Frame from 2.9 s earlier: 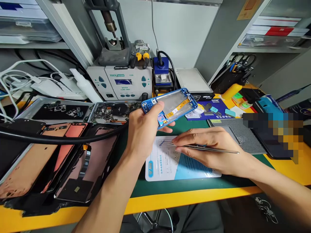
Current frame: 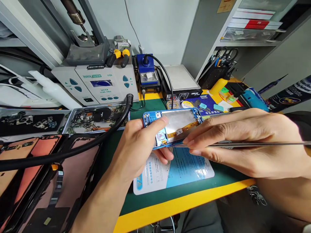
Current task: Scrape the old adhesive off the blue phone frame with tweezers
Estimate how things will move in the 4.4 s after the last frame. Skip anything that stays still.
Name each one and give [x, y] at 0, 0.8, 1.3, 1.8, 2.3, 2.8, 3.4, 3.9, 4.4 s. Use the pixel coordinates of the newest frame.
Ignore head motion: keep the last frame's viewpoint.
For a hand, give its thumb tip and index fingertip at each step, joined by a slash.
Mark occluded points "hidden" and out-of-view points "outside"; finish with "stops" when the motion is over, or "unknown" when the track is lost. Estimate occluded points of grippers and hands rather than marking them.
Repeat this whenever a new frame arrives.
blue phone frame: [174, 126] [174, 116] [174, 113] [174, 117] [178, 125] [179, 126] [180, 126] [190, 115] [189, 129]
metal tweezers: [236, 144] [239, 151] [248, 144] [235, 128] [205, 133] [207, 134] [207, 133] [204, 117] [219, 101]
left hand: [172, 115]/[172, 131] [165, 112]/[172, 119] [164, 113]/[170, 118] [169, 112]/[172, 122] [176, 118]/[176, 132] [177, 120]/[175, 137] [177, 120]/[174, 136] [183, 121]/[189, 125] [167, 108]/[177, 111]
right hand: [195, 154]/[191, 156] [195, 151]/[186, 147] [199, 150]/[194, 144] [192, 143]/[195, 109] [180, 142]/[181, 103] [182, 146]/[185, 103] [181, 146]/[185, 106] [179, 131]/[192, 108] [189, 111]/[192, 117]

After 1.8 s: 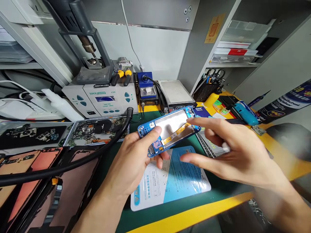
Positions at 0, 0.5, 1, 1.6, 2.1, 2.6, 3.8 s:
blue phone frame: [170, 131] [174, 139] [175, 140] [176, 140] [184, 129] [183, 143] [180, 174]
metal tweezers: [221, 144] [197, 147] [199, 148] [199, 147] [197, 131] [209, 117] [230, 115]
left hand: [165, 127]/[169, 136] [172, 133]/[172, 145] [172, 134]/[171, 150] [172, 134]/[170, 149] [178, 136]/[184, 139] [163, 124]/[172, 126] [174, 141]/[210, 184]
right hand: [186, 157]/[188, 125] [176, 155]/[176, 119] [177, 159]/[179, 120] [176, 159]/[179, 122] [174, 144]/[186, 122] [183, 126]/[186, 131] [241, 108]/[226, 112]

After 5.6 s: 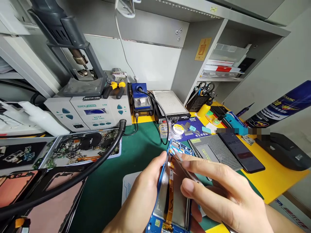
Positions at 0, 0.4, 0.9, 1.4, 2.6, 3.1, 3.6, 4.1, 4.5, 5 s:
blue phone frame: [174, 191] [172, 191] [172, 191] [173, 191] [177, 199] [177, 198] [179, 196] [171, 174] [178, 178] outside
metal tweezers: hidden [190, 177] [191, 178] hidden [228, 176] [221, 162] [225, 165] [238, 128] [285, 217] hidden
left hand: [172, 154]/[195, 161] [172, 154]/[200, 164] [168, 142]/[201, 154] [168, 154]/[198, 170] [170, 160]/[202, 201] [169, 159]/[203, 219] [168, 157]/[203, 208] [154, 143]/[188, 162] [165, 153]/[188, 160] [181, 193]/[195, 192]

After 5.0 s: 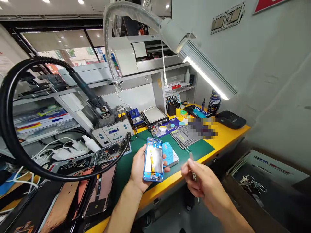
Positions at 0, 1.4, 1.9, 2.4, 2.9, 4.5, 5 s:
blue phone frame: [154, 160] [156, 150] [157, 148] [157, 149] [154, 150] [159, 148] [159, 148]
metal tweezers: [194, 175] [168, 127] [169, 129] [169, 129] [167, 129] [178, 128] [178, 126]
left hand: [150, 143]/[160, 145] [158, 136]/[167, 151] [159, 140]/[166, 156] [161, 141]/[165, 156] [158, 143]/[166, 158] [158, 133]/[164, 129] [160, 133]/[165, 131]
right hand: [187, 158]/[182, 174] [162, 132]/[161, 134] [164, 133]/[162, 137] [162, 134]/[160, 137] [161, 133]/[158, 137] [175, 128]/[169, 128] unknown

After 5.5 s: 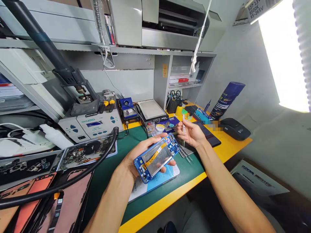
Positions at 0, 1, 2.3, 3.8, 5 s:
blue phone frame: [157, 158] [149, 156] [147, 152] stops
metal tweezers: [184, 128] [183, 120] [176, 134] stops
left hand: [160, 138]/[166, 134] [150, 132]/[161, 129] [149, 127]/[169, 135] [148, 127]/[167, 134] [146, 130]/[165, 131]
right hand: [180, 120]/[173, 119] [175, 126]/[175, 119] [168, 136]/[164, 133] [164, 135]/[163, 132] [167, 138]/[164, 131]

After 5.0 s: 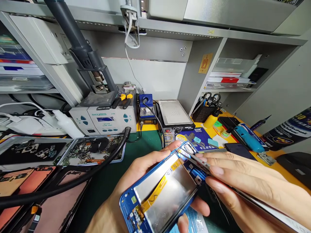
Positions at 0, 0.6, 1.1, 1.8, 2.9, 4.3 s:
blue phone frame: [163, 192] [165, 191] [172, 192] [180, 194] stops
metal tweezers: [236, 189] [251, 181] [246, 162] [213, 196] [215, 205] [219, 212]
left hand: [167, 148]/[200, 163] [167, 148]/[199, 160] [176, 154]/[181, 145] [179, 157]/[183, 148] [183, 158]/[187, 147] [178, 157]/[184, 148]
right hand: [208, 183]/[208, 174] [239, 178]/[234, 170] [220, 169]/[215, 181] [187, 177]/[183, 162] [193, 175]/[192, 168] [197, 177]/[195, 171]

